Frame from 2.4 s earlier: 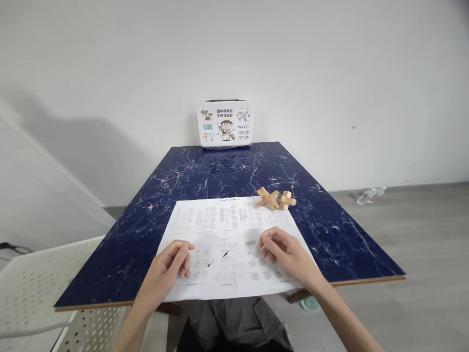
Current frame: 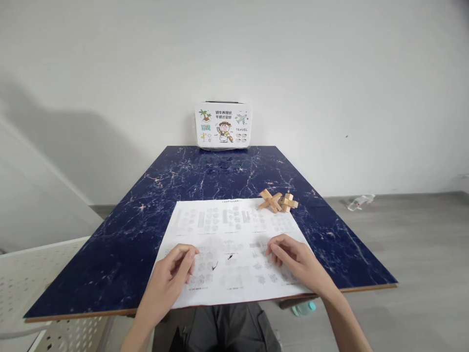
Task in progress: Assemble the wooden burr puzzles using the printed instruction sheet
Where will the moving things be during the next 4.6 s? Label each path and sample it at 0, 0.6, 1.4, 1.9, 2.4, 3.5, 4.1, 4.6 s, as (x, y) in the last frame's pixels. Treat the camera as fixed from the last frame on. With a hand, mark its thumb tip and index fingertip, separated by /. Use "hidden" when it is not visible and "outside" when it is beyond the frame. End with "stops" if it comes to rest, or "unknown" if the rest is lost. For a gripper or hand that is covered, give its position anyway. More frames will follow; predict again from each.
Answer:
small light wooden burr puzzle: (288, 202) (288, 202) (288, 202) (288, 202) (288, 202) (288, 202) (295, 198) (228, 235)
right hand: (273, 245)/(270, 254) (272, 245)/(270, 254) (273, 244)/(270, 254) (291, 232)/(287, 238) (298, 228)/(292, 235) (302, 213)/(303, 216) (301, 196)/(301, 198) (237, 220)/(230, 224)

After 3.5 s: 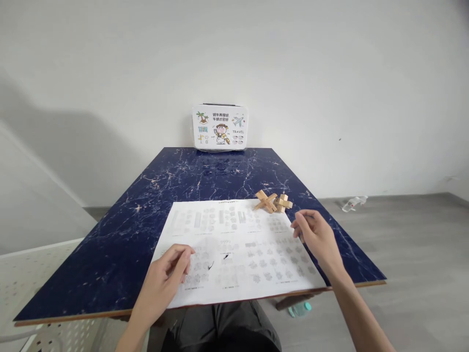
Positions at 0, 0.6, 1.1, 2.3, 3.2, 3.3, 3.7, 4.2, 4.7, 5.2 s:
small light wooden burr puzzle: (283, 203) (288, 198) (224, 233) (220, 221) (218, 222) (218, 222) (220, 230) (231, 211) (230, 211) (228, 218)
left hand: (191, 253)/(192, 260) (191, 253)/(192, 261) (190, 254)/(192, 261) (225, 228)/(220, 219) (224, 231)/(219, 220) (224, 231)/(217, 226) (223, 240)/(218, 240) (222, 228)/(212, 228) (218, 225)/(212, 207) (217, 224)/(217, 222)
right hand: (296, 213)/(296, 217) (295, 196)/(294, 199) (232, 220)/(225, 224) (227, 226)/(227, 225) (224, 228)/(227, 222) (223, 230)/(227, 222) (222, 248)/(215, 217) (228, 225)/(231, 200) (226, 225)/(229, 203) (225, 234)/(225, 209)

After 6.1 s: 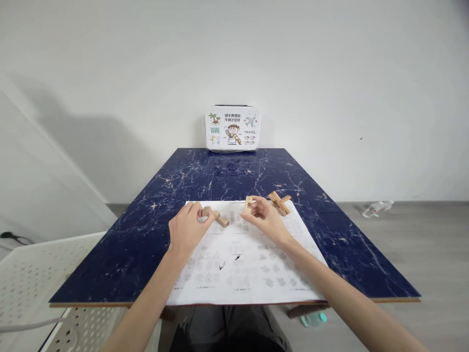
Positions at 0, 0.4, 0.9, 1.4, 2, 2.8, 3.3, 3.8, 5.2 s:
small light wooden burr puzzle: (233, 213) (231, 216) (225, 218) (224, 220) (223, 224) (196, 210) (191, 209) (186, 210) (186, 210)
left hand: (208, 211)/(200, 220) (216, 225)/(208, 227) (225, 224)/(210, 206) (229, 229)/(219, 207) (231, 229)/(230, 214) (203, 212)/(199, 205) (198, 211)/(189, 201) (222, 226)/(224, 227) (224, 228)/(225, 231)
right hand: (242, 214)/(248, 200) (237, 222)/(242, 205) (242, 225)/(237, 209) (241, 225)/(231, 222) (239, 230)/(229, 226) (242, 228)/(233, 224) (242, 228)/(234, 226) (247, 217)/(247, 195) (263, 203)/(273, 198)

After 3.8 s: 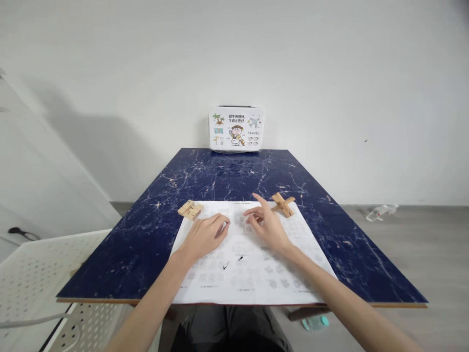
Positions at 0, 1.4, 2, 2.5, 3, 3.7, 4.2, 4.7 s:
brown wooden cross puzzle with flat slats: (283, 204) (283, 202) (276, 200) (254, 203) (237, 223) (233, 224) (235, 223) (237, 223)
left hand: (226, 225)/(228, 227) (227, 227)/(228, 231) (227, 228)/(228, 230) (226, 224)/(227, 222) (241, 241)/(236, 206) (242, 239)/(234, 209) (241, 240)/(235, 209) (235, 222)/(235, 210)
right hand: (251, 217)/(251, 195) (267, 204)/(277, 199) (263, 205)/(268, 203) (250, 211)/(258, 221) (248, 227)/(259, 240) (241, 219)/(241, 219) (242, 219)/(245, 223) (243, 218)/(246, 223)

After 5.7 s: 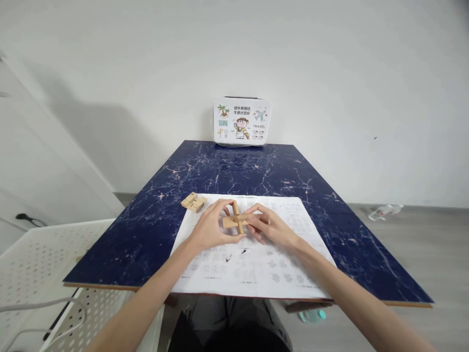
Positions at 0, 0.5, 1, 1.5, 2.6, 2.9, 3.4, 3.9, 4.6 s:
brown wooden cross puzzle with flat slats: (236, 220) (237, 218) (236, 213) (235, 214) (238, 219) (238, 220) (237, 221) (237, 220) (238, 232)
left hand: (242, 235)/(237, 204) (240, 231)/(236, 202) (240, 228)/(233, 197) (241, 230)/(237, 198) (245, 235)/(241, 205) (244, 236)/(240, 207) (243, 238)/(240, 209) (240, 232)/(236, 204) (230, 210)/(225, 229)
right hand: (247, 216)/(246, 219) (251, 214)/(247, 215) (264, 198)/(264, 203) (255, 207)/(252, 209) (247, 220)/(248, 222) (246, 222)/(247, 222) (246, 223)/(248, 228) (244, 228)/(244, 231) (248, 229)/(248, 237)

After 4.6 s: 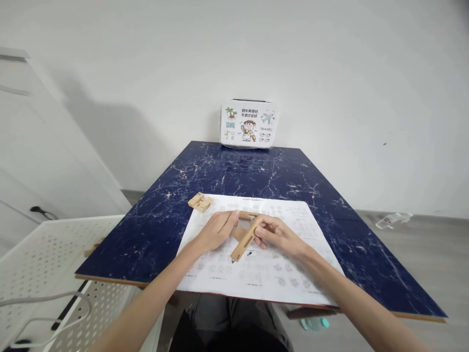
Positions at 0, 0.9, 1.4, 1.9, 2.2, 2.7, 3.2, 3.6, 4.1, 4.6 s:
brown wooden cross puzzle with flat slats: (245, 233) (248, 217) (245, 223) (232, 231) (198, 230) (190, 224) stops
left hand: (237, 211)/(231, 229) (236, 214)/(235, 220) (252, 235)/(252, 213) (244, 243)/(239, 221) (209, 239)/(206, 220) (186, 225)/(186, 211) (164, 217)/(166, 221) (169, 218)/(169, 223) (176, 221)/(174, 224) (174, 221)/(169, 228)
right hand: (256, 230)/(255, 238) (263, 207)/(266, 211) (256, 213)/(252, 216) (258, 213)/(255, 215) (258, 213)/(255, 215) (258, 215)/(254, 216) (265, 208)/(268, 217) (265, 211)/(280, 221) (263, 215)/(278, 224) (260, 217)/(276, 227)

